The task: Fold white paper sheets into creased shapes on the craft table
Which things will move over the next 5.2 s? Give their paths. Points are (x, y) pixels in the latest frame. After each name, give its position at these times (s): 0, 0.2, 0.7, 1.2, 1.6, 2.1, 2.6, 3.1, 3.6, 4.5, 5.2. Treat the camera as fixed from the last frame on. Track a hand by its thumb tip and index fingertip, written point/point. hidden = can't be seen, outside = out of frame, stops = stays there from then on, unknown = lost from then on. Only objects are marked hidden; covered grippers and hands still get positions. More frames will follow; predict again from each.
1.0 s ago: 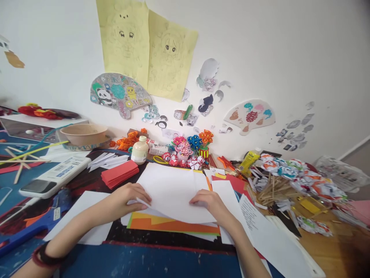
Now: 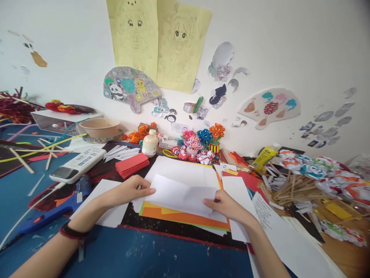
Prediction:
white paper sheet: (181, 196) (180, 196) (180, 198) (178, 195) (182, 194) (183, 191) (180, 192) (179, 185) (183, 187) (181, 184) (180, 184)
left hand: (156, 190)/(138, 192) (157, 190)/(139, 192) (155, 199)/(143, 202) (155, 197)/(143, 202) (158, 192)/(149, 196) (160, 186)/(147, 193) (159, 192)/(142, 200) (155, 177)/(153, 172) (178, 202)/(190, 191) stops
right hand: (203, 201)/(221, 207) (203, 199)/(219, 207) (202, 204)/(214, 214) (203, 195)/(216, 204) (206, 190)/(216, 200) (208, 194)/(216, 202) (206, 190)/(208, 197) (206, 186)/(209, 194) (206, 190)/(207, 194) (196, 194)/(189, 184) (196, 194)/(189, 184)

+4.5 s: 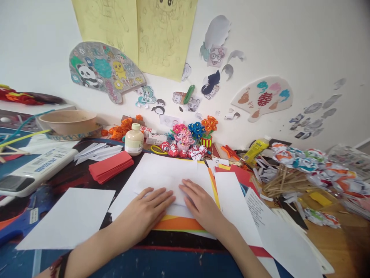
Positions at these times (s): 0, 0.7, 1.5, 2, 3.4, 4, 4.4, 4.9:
left hand: (164, 211)/(178, 199) (163, 211)/(178, 198) (165, 214)/(179, 201) (185, 224)/(193, 202) (184, 221)/(196, 205) (179, 220)/(188, 204) (177, 221)/(188, 205) (162, 212)/(177, 203)
right hand: (186, 198)/(178, 186) (187, 197)/(179, 186) (191, 193)/(183, 183) (193, 192)/(183, 184) (193, 207)/(187, 185) (194, 208)/(187, 184) (189, 208)/(185, 183) (186, 204)/(184, 182)

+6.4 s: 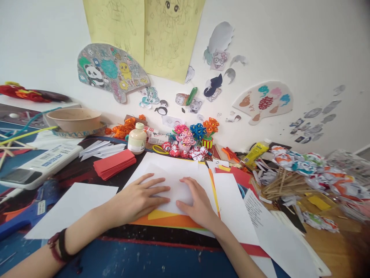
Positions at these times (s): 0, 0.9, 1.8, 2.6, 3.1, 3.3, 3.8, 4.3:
white paper sheet: (172, 189) (168, 187) (169, 181) (171, 185) stops
left hand: (158, 207)/(172, 203) (148, 191)/(158, 187) (150, 200)/(160, 195) (156, 205)/(167, 199) (155, 210)/(171, 202) (152, 209)/(170, 202) (152, 210)/(170, 204) (156, 214)/(173, 205)

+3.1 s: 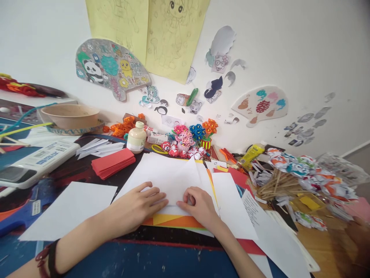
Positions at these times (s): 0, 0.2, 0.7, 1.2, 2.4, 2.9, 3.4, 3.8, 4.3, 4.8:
white paper sheet: (172, 185) (172, 186) (172, 185) (170, 187) (164, 187) (165, 186) (170, 188) (174, 184) (176, 184) (178, 184)
left hand: (155, 210)/(172, 202) (153, 209)/(171, 202) (153, 210)/(171, 204) (157, 214)/(174, 205) (132, 208)/(143, 207) (135, 212)/(152, 212) (146, 207)/(145, 216) (180, 214)/(189, 208) (178, 211)/(182, 212) (183, 207)/(178, 209)
right hand: (178, 203)/(187, 204) (176, 202)/(187, 203) (173, 202)/(186, 203) (173, 202)/(186, 203) (174, 203)/(186, 203) (173, 202)/(186, 203) (191, 206)/(200, 204) (192, 206)/(202, 205) (206, 199)/(215, 201) (190, 207)/(198, 205)

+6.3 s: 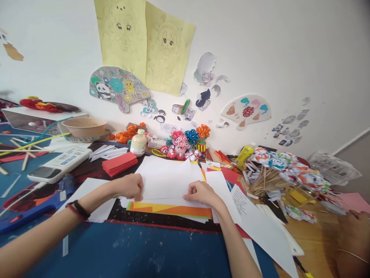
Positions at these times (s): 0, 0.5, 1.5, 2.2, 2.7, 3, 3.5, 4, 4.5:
white paper sheet: (166, 181) (169, 180) (165, 178) (167, 181) (170, 183) (170, 184) (167, 185) (163, 174) (169, 175)
left hand: (138, 196)/(136, 197) (168, 191)/(167, 195) (166, 189)/(164, 194) (165, 189)/(163, 194) (164, 187)/(160, 180) (164, 189)/(161, 179) (160, 187)/(157, 180) (151, 157)/(145, 157) (141, 156)/(140, 158)
right hand: (185, 198)/(191, 197) (173, 195)/(179, 198) (174, 199)/(182, 198) (198, 197)/(206, 197) (196, 173)/(198, 180) (199, 175)/(198, 175) (200, 180)/(196, 175) (191, 185)/(191, 166) unknown

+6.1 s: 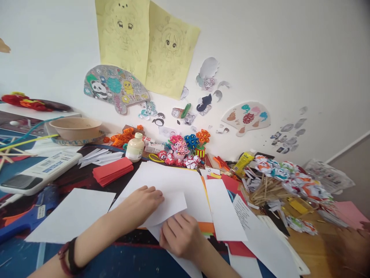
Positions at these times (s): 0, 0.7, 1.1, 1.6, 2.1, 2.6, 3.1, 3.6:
white paper sheet: (165, 215) (160, 216) (170, 215) (172, 227) (173, 221) (170, 228) (172, 228) (172, 210)
right hand: (164, 226)/(167, 231) (173, 211)/(165, 196) (180, 202)/(174, 195) (180, 202)/(176, 203) (182, 202)/(179, 204) (177, 204)/(175, 206) (178, 206)/(176, 208) (187, 198)/(185, 200)

